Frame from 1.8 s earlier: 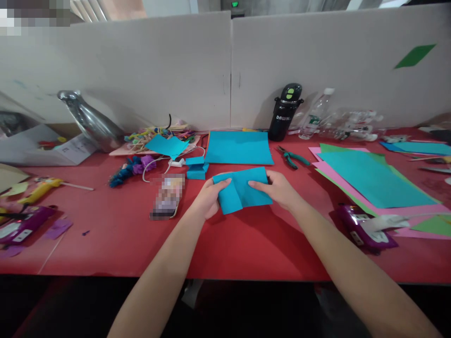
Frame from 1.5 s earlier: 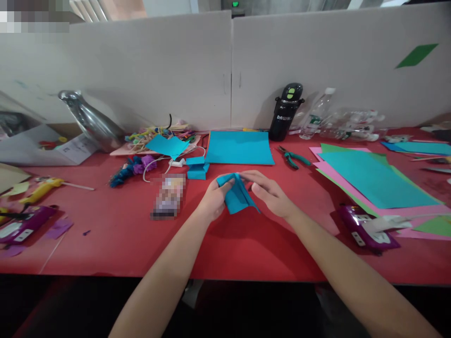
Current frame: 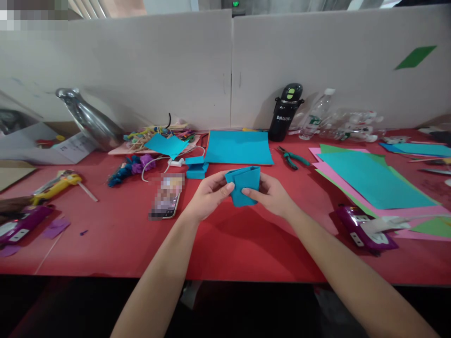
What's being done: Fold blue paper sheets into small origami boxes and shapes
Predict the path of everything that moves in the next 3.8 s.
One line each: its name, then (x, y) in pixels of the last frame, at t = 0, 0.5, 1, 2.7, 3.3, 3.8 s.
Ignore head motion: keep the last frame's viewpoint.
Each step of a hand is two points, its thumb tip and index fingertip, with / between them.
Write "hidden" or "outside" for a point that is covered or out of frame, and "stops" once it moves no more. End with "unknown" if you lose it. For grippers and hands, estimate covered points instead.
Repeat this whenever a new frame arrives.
small creased blue paper: (243, 185) (244, 185) (245, 183) (253, 187) (241, 163) (244, 157)
left hand: (235, 185)/(240, 175) (240, 192)/(239, 177) (239, 186)/(241, 173) (236, 188)/(233, 191) (227, 175)/(225, 177) (231, 179)/(229, 186)
right hand: (244, 191)/(241, 180) (243, 190)/(241, 184) (242, 188)/(242, 176) (267, 163)/(256, 159) (250, 182)/(255, 161) (253, 179)/(260, 170)

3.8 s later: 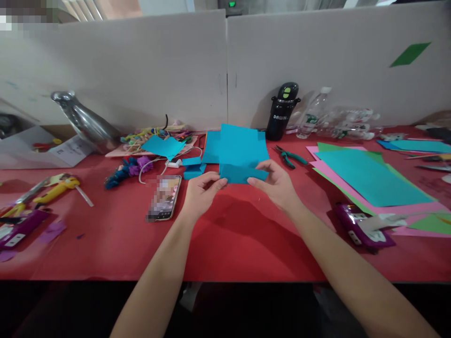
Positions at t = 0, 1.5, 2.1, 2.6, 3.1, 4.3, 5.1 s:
small creased blue paper: (240, 158) (238, 168) (238, 169) (238, 170) (248, 178) (231, 187) (237, 181)
left hand: (227, 179)/(225, 186) (227, 177)/(213, 191) (228, 176)/(213, 192) (229, 178)/(216, 195) (236, 188)/(227, 204) (224, 180)/(229, 179) (233, 186)/(232, 177)
right hand: (249, 179)/(256, 170) (249, 177)/(246, 180) (250, 174)/(257, 187) (250, 174)/(264, 187) (253, 175)/(248, 164) (239, 193)/(229, 187) (246, 187)/(242, 169)

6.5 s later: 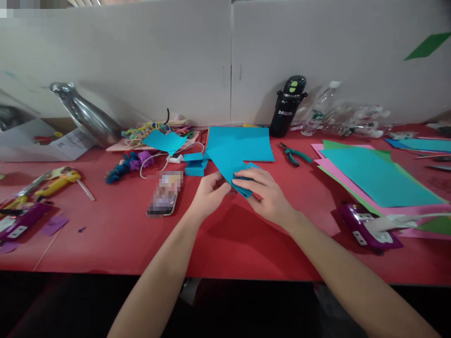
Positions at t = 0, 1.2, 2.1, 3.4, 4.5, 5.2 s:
small creased blue paper: (234, 170) (234, 164) (227, 156) (226, 160) (224, 159) (231, 159)
left hand: (235, 182)/(241, 177) (230, 175)/(236, 180) (223, 167)/(224, 177) (230, 172)/(227, 184) (225, 169)/(222, 184) (230, 170)/(229, 178)
right hand: (249, 191)/(232, 184) (246, 194)/(227, 178) (247, 175)/(244, 176) (241, 179)/(241, 191) (239, 175)/(240, 188) (235, 180)/(240, 191)

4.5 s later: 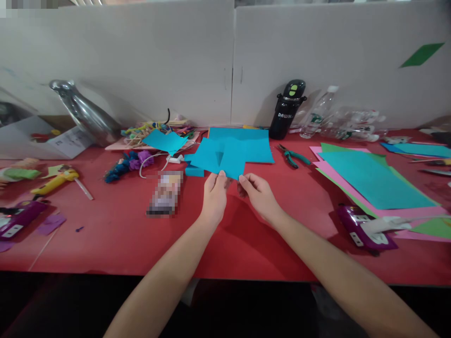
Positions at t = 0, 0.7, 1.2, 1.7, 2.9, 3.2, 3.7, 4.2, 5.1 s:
small creased blue paper: (225, 160) (232, 160) (233, 158) (234, 158) (251, 190) (248, 184) (248, 186) (242, 193) (249, 190)
left hand: (226, 170)/(222, 184) (231, 170)/(230, 178) (232, 174)/(229, 174) (231, 173)/(229, 171) (238, 198)/(233, 195) (235, 191)/(232, 191) (232, 188)/(231, 187) (229, 182)/(232, 180) (237, 185)/(236, 172)
right hand: (240, 176)/(241, 189) (236, 180)/(240, 192) (237, 180)/(241, 191) (237, 180)/(239, 191) (254, 178)/(251, 172) (255, 181)/(249, 174) (253, 183)/(246, 178) (260, 210)/(242, 188) (246, 179)/(244, 180)

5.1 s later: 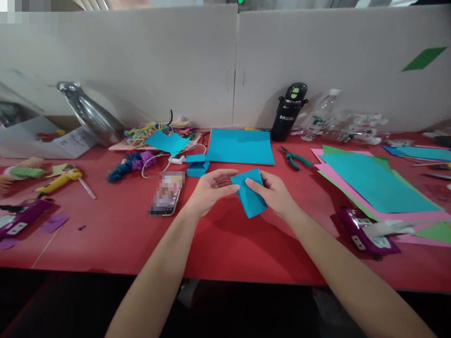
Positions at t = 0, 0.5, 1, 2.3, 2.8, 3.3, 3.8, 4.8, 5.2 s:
small creased blue paper: (250, 192) (248, 190) (251, 187) (249, 185) (248, 185) (249, 184) (249, 181) stops
left hand: (239, 186)/(238, 174) (239, 188)/(238, 183) (241, 190)/(241, 186) (239, 187)/(243, 184) (236, 186)/(243, 184) (238, 187)/(244, 184) (238, 189)/(246, 183) stops
right hand: (247, 180)/(246, 181) (247, 183)/(252, 185) (248, 190)/(250, 184) (254, 187)/(253, 182) (260, 188)/(260, 181) (261, 189)/(258, 181) (263, 186)/(256, 180) stops

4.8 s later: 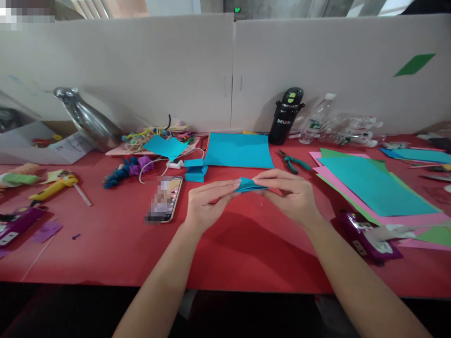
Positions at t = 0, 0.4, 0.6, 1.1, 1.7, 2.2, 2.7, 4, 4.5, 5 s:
small creased blue paper: (248, 186) (249, 186) (249, 187) (247, 192) (252, 201) (254, 197) (242, 192) (247, 203) stops
left hand: (234, 193)/(242, 186) (232, 192)/(243, 186) (232, 193)/(244, 187) (231, 190)/(242, 186) (239, 192)/(234, 189) (230, 180)/(230, 184) (234, 185)/(230, 182) (239, 190)/(237, 183) (239, 191)/(238, 184) (231, 182)/(231, 182)
right hand: (259, 191)/(254, 183) (259, 191)/(254, 183) (259, 190)/(255, 180) (260, 192)/(257, 188) (261, 177)/(254, 181) (280, 158)/(257, 167) (248, 185)/(249, 192) (248, 189)/(248, 189) (249, 189)/(249, 191) (252, 187)/(251, 190)

